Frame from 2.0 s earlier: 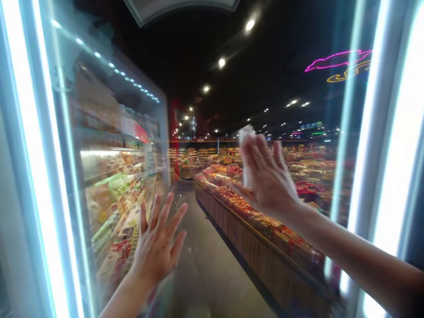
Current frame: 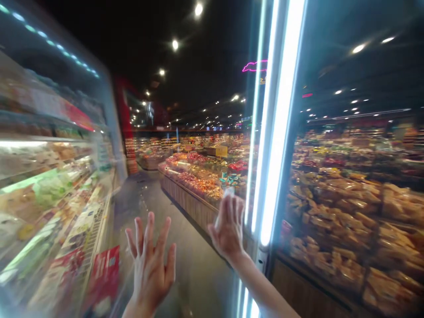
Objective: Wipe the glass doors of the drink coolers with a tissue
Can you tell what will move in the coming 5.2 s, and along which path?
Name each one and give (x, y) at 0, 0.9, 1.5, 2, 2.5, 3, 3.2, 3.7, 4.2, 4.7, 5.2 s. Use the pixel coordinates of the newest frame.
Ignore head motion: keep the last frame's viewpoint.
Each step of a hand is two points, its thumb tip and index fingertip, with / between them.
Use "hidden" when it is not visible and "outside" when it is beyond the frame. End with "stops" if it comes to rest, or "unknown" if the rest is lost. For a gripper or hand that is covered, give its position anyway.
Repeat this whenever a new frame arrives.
white tissue: (229, 195) (194, 219) (144, 219) (70, 227) (60, 222) (105, 202) (158, 227) (101, 206) (67, 237) outside (74, 212)
left hand: (166, 246)/(165, 224) (117, 277)/(103, 255) (54, 288)/(29, 267) (14, 317)/outside (84, 250)/(67, 231) (119, 238)/(123, 220) (144, 242)/(152, 225) (118, 239)/(127, 219) (56, 257)/(60, 238) (14, 249)/outside (65, 234)/(64, 213)
right hand: (211, 220)/(224, 200) (181, 242)/(192, 220) (119, 249)/(132, 226) (71, 255)/(62, 233) (157, 225)/(148, 213) (177, 224)/(179, 204) (178, 225)/(180, 204) (182, 224)/(184, 206) (138, 232)/(133, 215) (127, 228)/(122, 212) (129, 229)/(120, 213)

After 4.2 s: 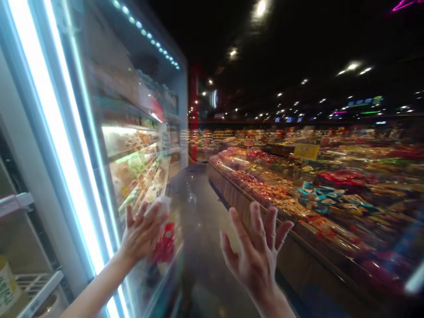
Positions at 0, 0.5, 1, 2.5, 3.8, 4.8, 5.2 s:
white tissue: (162, 207) (115, 173) (172, 188) (237, 208) (128, 223) (150, 210) (198, 219)
left hand: (153, 219)/(161, 207) (131, 203)/(127, 185) (163, 204)/(168, 187) (231, 232)/(256, 223) (139, 243)/(133, 230) (165, 241)/(164, 227) (196, 246)/(209, 233)
right hand: (225, 227)/(235, 210) (213, 218)/(219, 202) (216, 220)/(218, 203) (291, 220)/(329, 192) (210, 256)/(212, 245) (206, 257)/(211, 245) (235, 266)/(243, 254)

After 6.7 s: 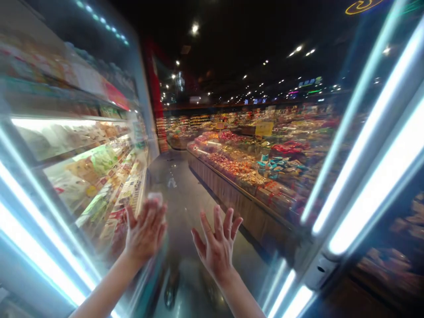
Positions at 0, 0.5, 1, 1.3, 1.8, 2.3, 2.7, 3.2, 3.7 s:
white tissue: (154, 201) (113, 213) (86, 199) (113, 220) (113, 195) (165, 217) (212, 212) (233, 183) (201, 168)
left hand: (161, 222)/(163, 208) (120, 226)/(112, 212) (99, 227)/(85, 213) (113, 235)/(109, 223) (120, 224)/(112, 210) (164, 230)/(168, 217) (207, 227)/(219, 211) (225, 217)/(240, 198) (195, 194)/(205, 171)
right hand: (194, 227)/(200, 213) (143, 231)/(135, 217) (125, 228)/(112, 216) (124, 228)/(112, 217) (139, 230)/(132, 217) (184, 229)/(183, 214) (224, 231)/(230, 216) (246, 228)/(268, 213) (212, 185)/(227, 159)

